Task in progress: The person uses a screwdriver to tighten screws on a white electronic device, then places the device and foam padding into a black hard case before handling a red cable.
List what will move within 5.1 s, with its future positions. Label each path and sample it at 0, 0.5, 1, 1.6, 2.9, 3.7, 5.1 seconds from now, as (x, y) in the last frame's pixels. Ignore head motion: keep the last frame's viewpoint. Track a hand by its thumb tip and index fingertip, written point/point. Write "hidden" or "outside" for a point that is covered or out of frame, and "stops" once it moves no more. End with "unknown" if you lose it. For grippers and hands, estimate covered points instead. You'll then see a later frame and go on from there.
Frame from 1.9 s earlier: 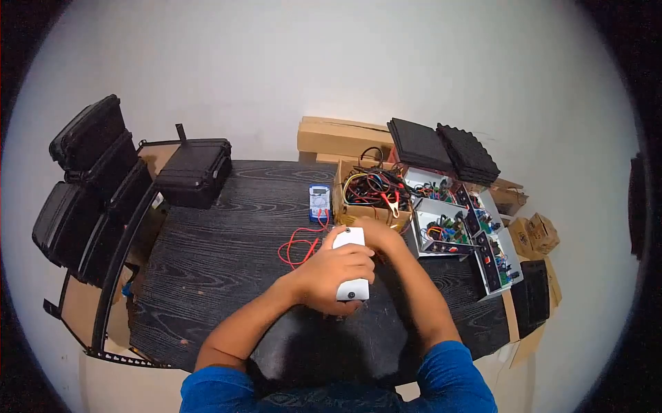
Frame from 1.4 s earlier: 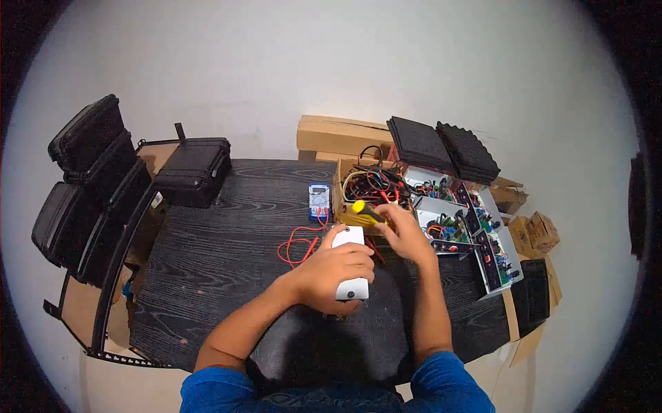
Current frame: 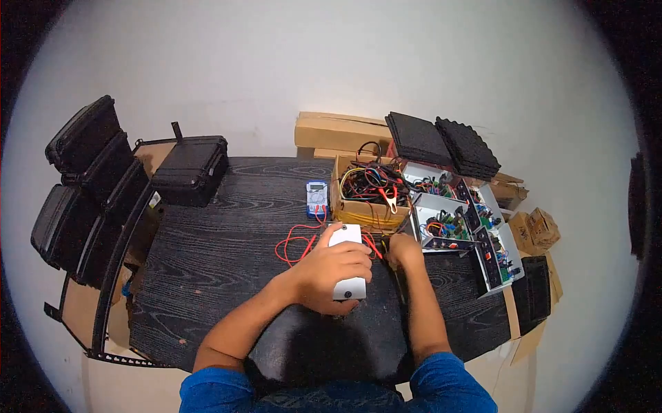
right hand: (392, 254)/(394, 250) (349, 231)/(347, 225) (335, 230)/(331, 234) (353, 210)/(354, 207) (341, 232)/(331, 235) (354, 221)/(349, 214) (348, 224)/(344, 219)

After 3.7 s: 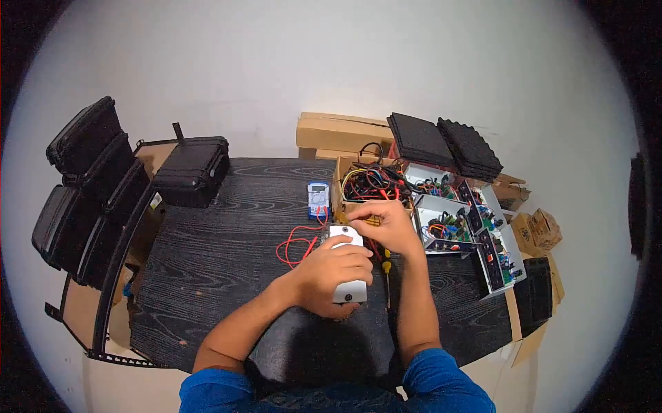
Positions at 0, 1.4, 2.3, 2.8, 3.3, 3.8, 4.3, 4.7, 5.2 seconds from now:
yellow and black screwdriver: (387, 266) (387, 266) (385, 262) (416, 237) (383, 260) (377, 266) (370, 261) stops
small black screw: (349, 222) (344, 229) (340, 232) stops
right hand: (355, 223)/(350, 216) (349, 227)/(345, 221) (379, 266)/(395, 253) (419, 233)/(419, 214) (394, 263)/(394, 209) (381, 278)/(391, 225) (367, 267)/(366, 231) (373, 260)/(366, 228) (372, 263)/(372, 221)

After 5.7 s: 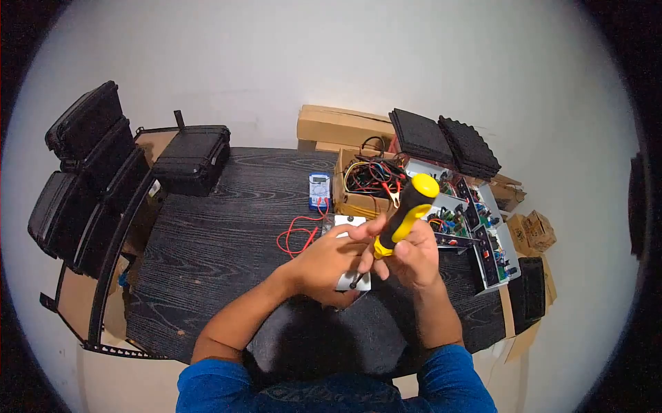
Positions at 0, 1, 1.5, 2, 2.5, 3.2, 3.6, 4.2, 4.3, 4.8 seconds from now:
yellow and black screwdriver: (391, 236) (403, 168) (389, 166) (377, 167) (375, 165) (366, 161) (364, 160) (401, 169) (404, 188) (396, 237)
left hand: (352, 295)/(372, 272) (358, 287)/(374, 269) (362, 282)/(372, 269) (364, 282)/(372, 269) unknown
right hand: (390, 255)/(376, 215) (397, 165)/(407, 156) (378, 171)/(389, 159) (372, 172)/(375, 160) (362, 170)/(369, 155) (362, 169)/(366, 153) (357, 173)/(361, 155) (394, 170)/(406, 156) (406, 190)/(410, 166) (398, 249)/(397, 210)

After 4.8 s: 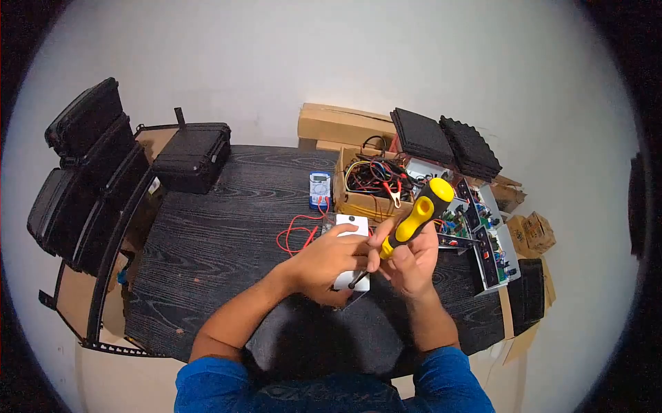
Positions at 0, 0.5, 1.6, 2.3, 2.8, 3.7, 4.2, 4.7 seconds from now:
white electronic device: (351, 258) (351, 259) (352, 258) (352, 257) (359, 256) (373, 263) (339, 279) (335, 282)
yellow and black screwdriver: (397, 239) (386, 244) (417, 230) (407, 260) (405, 260) (409, 264) stops
left hand: (344, 294)/(372, 271) (344, 296)/(368, 274) (348, 295)/(376, 271) (350, 293)/(374, 273) (366, 289)/(383, 235) (360, 303)/(388, 233) (327, 310)/(374, 256) (323, 314)/(369, 264)
right hand: (399, 250)/(399, 211) (378, 260)/(379, 213) (427, 234)/(424, 188) (400, 256)/(408, 247) (390, 263)/(396, 250) (370, 290)/(387, 260) (378, 266)/(376, 266) (374, 272)/(374, 269)

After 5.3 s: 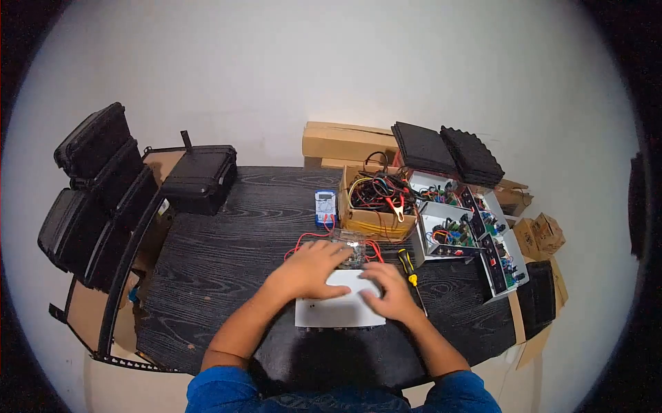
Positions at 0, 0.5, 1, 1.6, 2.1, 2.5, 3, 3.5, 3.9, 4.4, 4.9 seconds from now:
white electronic device: (340, 298) (340, 298) (340, 295) (342, 280) (345, 277) (336, 276) (338, 276) (347, 273) (352, 273) stops
left hand: (347, 294)/(349, 251) (342, 285)/(347, 255) (347, 278)/(351, 253) (339, 299)/(360, 291) (351, 298)/(363, 287) (335, 303)/(356, 286) (337, 297)/(358, 282) (350, 322)/(369, 290) (356, 322)/(376, 289) stops
right hand: (363, 293)/(365, 274) (339, 330)/(324, 279) (351, 326)/(332, 272) (346, 329)/(363, 258) (342, 324)/(358, 255) (347, 309)/(355, 245) (351, 249)/(351, 246) (348, 250)/(349, 247) (341, 249)/(344, 245) (385, 252)/(383, 246) (366, 309)/(364, 303)

